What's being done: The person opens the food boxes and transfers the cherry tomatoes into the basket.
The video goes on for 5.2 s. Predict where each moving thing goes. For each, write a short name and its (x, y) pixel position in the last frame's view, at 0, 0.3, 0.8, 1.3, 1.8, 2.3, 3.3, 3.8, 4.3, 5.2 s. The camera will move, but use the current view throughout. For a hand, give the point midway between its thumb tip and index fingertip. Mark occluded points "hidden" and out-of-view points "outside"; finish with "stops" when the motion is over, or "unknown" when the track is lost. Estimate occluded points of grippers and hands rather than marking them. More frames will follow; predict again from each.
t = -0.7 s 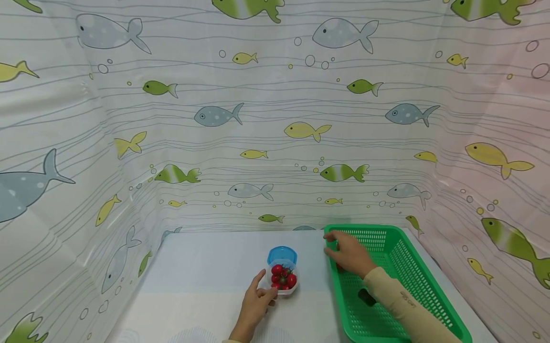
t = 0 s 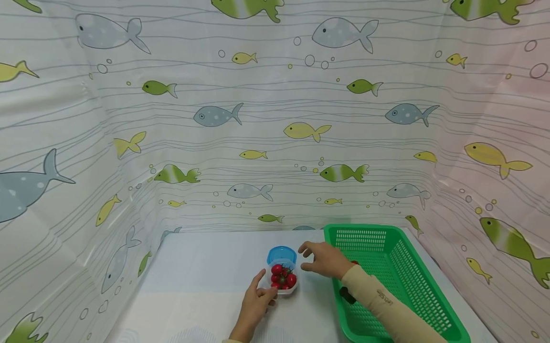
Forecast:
red cherry tomato: (291, 279) (291, 279) (291, 279) (291, 279) (290, 279) (290, 278) (293, 270) (302, 258) (319, 252) (345, 250)
right hand: (295, 262) (288, 263) (283, 278) (282, 283) (281, 283) (280, 288) (284, 273) (294, 261) (313, 255) (339, 250)

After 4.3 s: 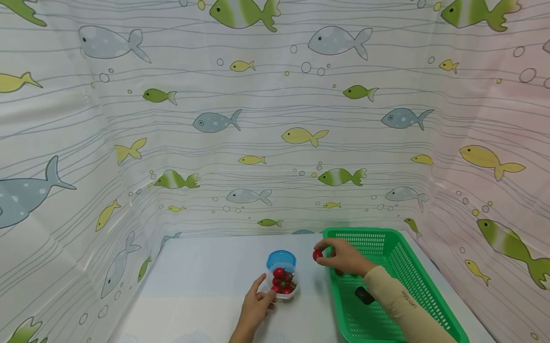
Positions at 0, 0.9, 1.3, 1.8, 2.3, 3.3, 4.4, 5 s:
red cherry tomato: (317, 255) (343, 253) (358, 260) (366, 273) hidden hidden (369, 272) (369, 272)
right hand: (311, 258) (338, 253) (352, 260) (357, 266) (353, 264) (307, 248) (283, 255) (276, 270)

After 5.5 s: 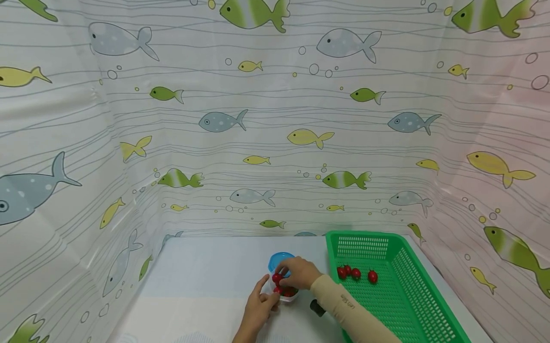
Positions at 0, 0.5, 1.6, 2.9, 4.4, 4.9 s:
red cherry tomato: (278, 277) (276, 277) (278, 275) (308, 253) (362, 261) (364, 270)
right hand: (273, 281) (269, 286) (271, 279) (302, 257) (357, 266) (357, 273)

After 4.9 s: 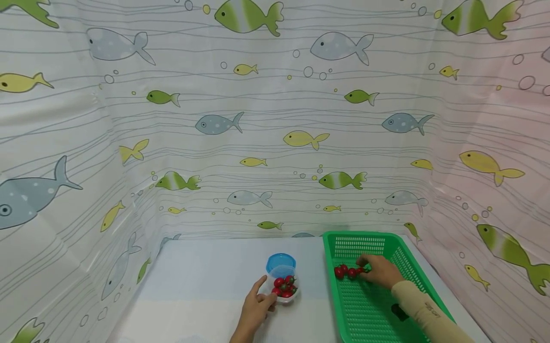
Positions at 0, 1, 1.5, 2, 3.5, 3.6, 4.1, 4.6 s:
red cherry tomato: (361, 270) (372, 269) (379, 268) stops
right hand: (354, 273) (340, 261) (323, 253) (304, 257) (281, 266) (281, 271) (281, 283) (282, 285)

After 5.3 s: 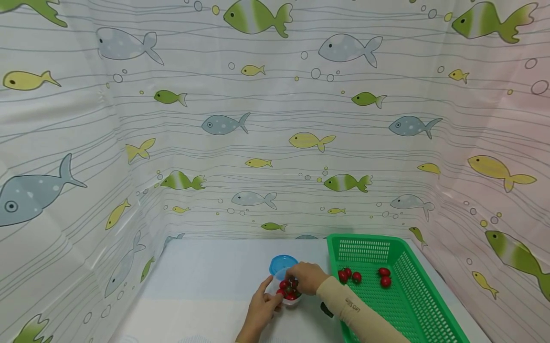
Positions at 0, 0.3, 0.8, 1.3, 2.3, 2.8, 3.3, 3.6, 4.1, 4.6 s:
red cherry tomato: (293, 283) (293, 283) (294, 283) (294, 282) (295, 273) (301, 269) (310, 267) (318, 263) (337, 259) (358, 265)
right hand: (287, 287) (286, 289) (288, 292) (287, 291) (285, 278) (292, 272) (305, 268) (312, 265) (333, 262) (354, 268)

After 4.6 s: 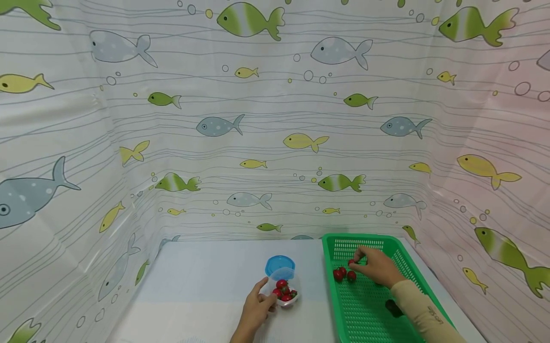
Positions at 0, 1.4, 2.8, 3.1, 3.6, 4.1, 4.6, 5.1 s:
red cherry tomato: (352, 263) (369, 279) hidden hidden (371, 280) stops
right hand: (349, 266) (361, 272) (315, 256) (306, 258) (296, 260) (287, 259) (279, 271) (278, 287)

